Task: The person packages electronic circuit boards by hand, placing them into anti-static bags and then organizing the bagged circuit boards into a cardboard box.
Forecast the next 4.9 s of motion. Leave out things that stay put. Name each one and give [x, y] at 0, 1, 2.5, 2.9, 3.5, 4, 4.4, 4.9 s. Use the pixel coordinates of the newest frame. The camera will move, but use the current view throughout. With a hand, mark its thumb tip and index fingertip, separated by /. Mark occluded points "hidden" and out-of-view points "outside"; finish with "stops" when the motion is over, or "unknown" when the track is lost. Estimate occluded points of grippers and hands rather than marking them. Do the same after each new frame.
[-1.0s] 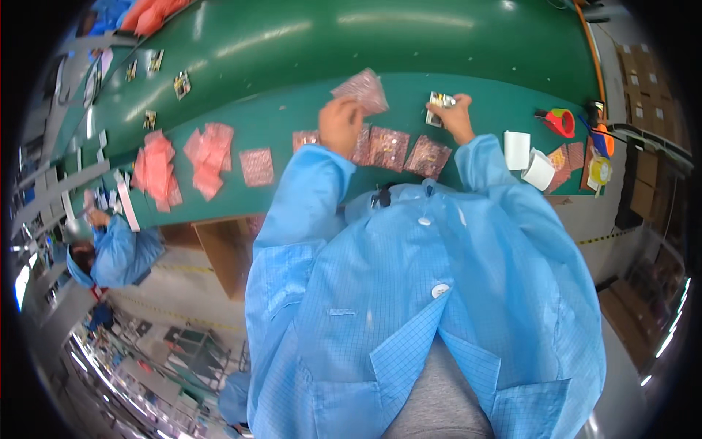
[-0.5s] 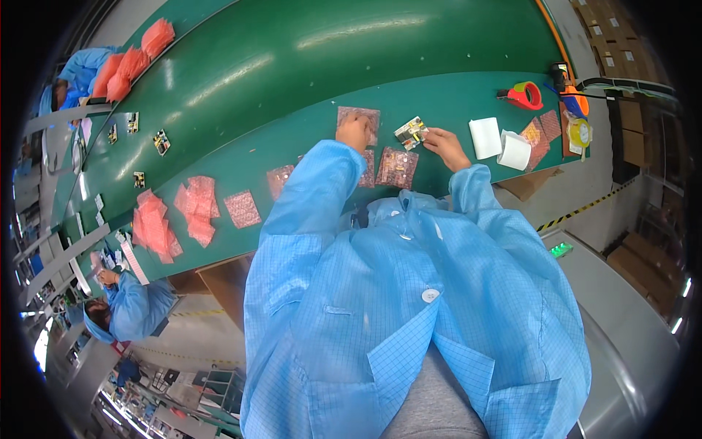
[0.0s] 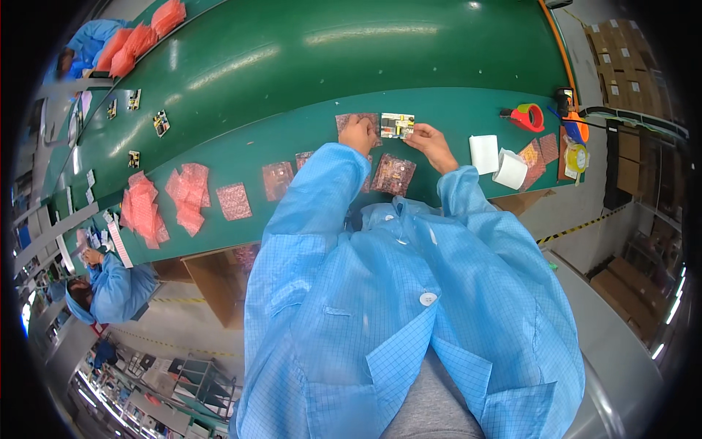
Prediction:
small circuit board: [397, 125] [382, 131] [381, 154] [379, 166] [372, 172] [367, 182] [368, 189] [397, 170]
pink anti-static bubble bag: [358, 128] [364, 126] [371, 153] [373, 162] [369, 171] [366, 182] [367, 189] [397, 170]
left hand: [371, 131]/[370, 128] [369, 129]/[369, 127] [376, 154]/[376, 151] [383, 163]/[377, 146] [368, 172]/[383, 171] [379, 183]/[383, 175] [380, 188]/[384, 176] [282, 168]/[255, 172]
right hand: [410, 134]/[409, 127] [392, 137]/[392, 132] [392, 163]/[389, 156] [393, 173]/[388, 164] [396, 179]/[387, 172] [392, 192]/[383, 186] [387, 187]/[383, 186] [398, 170]/[403, 158]

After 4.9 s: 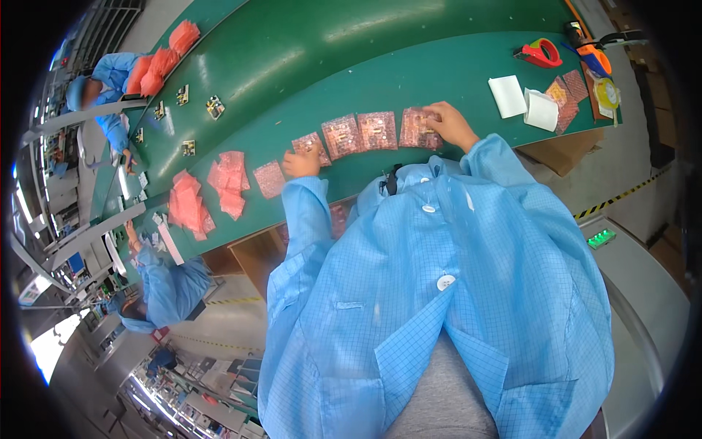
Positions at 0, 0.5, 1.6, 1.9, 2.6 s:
small circuit board: [422, 126] [418, 126] [401, 128] [394, 127] [415, 164]
pink anti-static bubble bag: [422, 126] [418, 126] [401, 128] [394, 127] [415, 164]
circuit board in pink bag: [310, 148] [310, 142] [356, 132] [344, 144] [372, 198]
circuit board in pink bag: [342, 136] [342, 136] [369, 136] [358, 141] [389, 196]
circuit board in pink bag: [377, 131] [377, 131] [383, 130] [365, 136] [406, 205]
circuit board in pink bag: [416, 131] [413, 130] [393, 131] [381, 134] [412, 188]
left hand: [314, 145]/[288, 153] [323, 142]/[302, 145] [373, 135]/[370, 131] [353, 146]/[359, 130] [401, 209]/[380, 174]
right hand: [423, 126]/[426, 114] [417, 130]/[425, 119] [397, 126]/[388, 124] [394, 126]/[380, 123] [419, 178]/[416, 150]

